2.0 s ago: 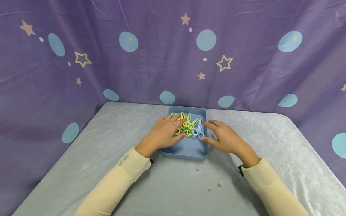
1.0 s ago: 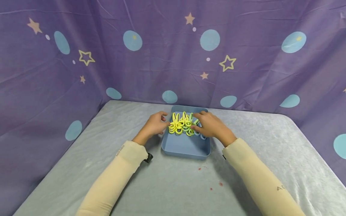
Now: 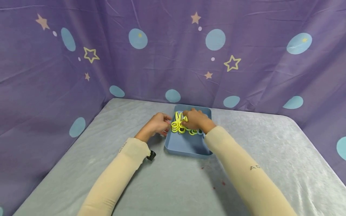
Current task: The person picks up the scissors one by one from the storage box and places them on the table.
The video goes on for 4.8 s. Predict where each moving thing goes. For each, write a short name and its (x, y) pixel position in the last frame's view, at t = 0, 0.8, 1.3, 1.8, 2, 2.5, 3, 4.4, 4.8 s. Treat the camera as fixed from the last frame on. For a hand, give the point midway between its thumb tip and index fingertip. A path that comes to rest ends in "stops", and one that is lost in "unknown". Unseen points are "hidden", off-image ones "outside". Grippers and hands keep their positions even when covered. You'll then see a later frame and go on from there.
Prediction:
yellow scissors: (185, 119) hidden hidden (191, 116) (192, 113) (202, 107) (215, 106) (223, 122) (224, 124)
right hand: (178, 119) (179, 124) (179, 127) (183, 126) (184, 125) (193, 121) (205, 120) (215, 130) (214, 127)

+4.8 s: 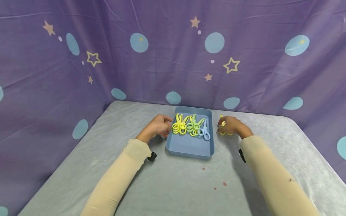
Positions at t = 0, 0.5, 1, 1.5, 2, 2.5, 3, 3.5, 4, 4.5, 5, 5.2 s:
light green scissors: (194, 123) (194, 123) (194, 123) (194, 123) (189, 123) (195, 119) (195, 118) (196, 116) (201, 112) (209, 110) (219, 110) (226, 111)
right hand: (215, 128) (206, 117) (194, 116) (184, 120) (181, 126) (186, 128) (188, 128) (188, 128) (191, 125) (200, 122) (210, 120) (217, 119)

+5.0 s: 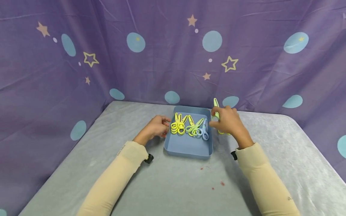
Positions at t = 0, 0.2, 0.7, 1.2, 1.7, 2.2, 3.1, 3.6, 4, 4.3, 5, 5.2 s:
light green scissors: (217, 110) (224, 111) (234, 114) (237, 120) (236, 123) (237, 126) stops
light green scissors: (196, 126) (196, 126) (196, 126) (196, 126) (196, 126) (196, 126) (196, 126) (196, 126) (196, 126) (196, 126) (190, 130) (189, 130)
right hand: (208, 119) (215, 119) (223, 122) (228, 129) (230, 133) (229, 132) (214, 119) (200, 120) (188, 121) (181, 124) (181, 134) (181, 132)

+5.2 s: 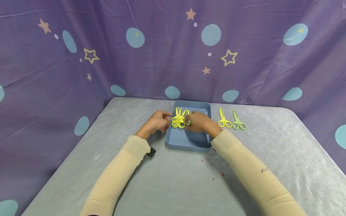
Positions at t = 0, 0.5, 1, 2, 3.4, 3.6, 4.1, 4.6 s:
light green scissors: (189, 123) (189, 123) (189, 122) (186, 119) (186, 121) (186, 121) (186, 120) (191, 114)
right hand: (182, 127) (184, 126) (183, 130) (179, 127) (184, 133) (184, 133) (184, 133) (186, 127)

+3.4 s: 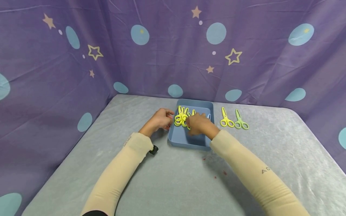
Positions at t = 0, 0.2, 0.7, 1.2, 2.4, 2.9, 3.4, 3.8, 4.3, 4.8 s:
light green scissors: (190, 119) (190, 119) (191, 118) (195, 113) (224, 108) (243, 109) (253, 114) (256, 118) (256, 121) (254, 122)
right hand: (187, 132) (187, 132) (186, 132) (189, 126) (217, 120) (233, 119) (243, 123) (247, 125) (247, 127) (247, 128)

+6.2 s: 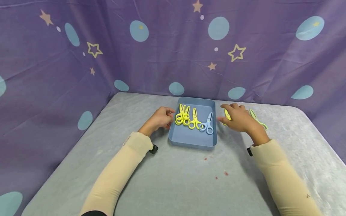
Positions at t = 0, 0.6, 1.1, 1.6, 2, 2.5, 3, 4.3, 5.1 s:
yellow scissors: (182, 114) (182, 114) (182, 114) (183, 117) (186, 119) (184, 119) (188, 119) (188, 118) (199, 109)
right hand: (215, 112) (192, 112) (177, 118) (177, 124) (180, 125) (179, 126) (181, 127) (185, 129) (193, 124)

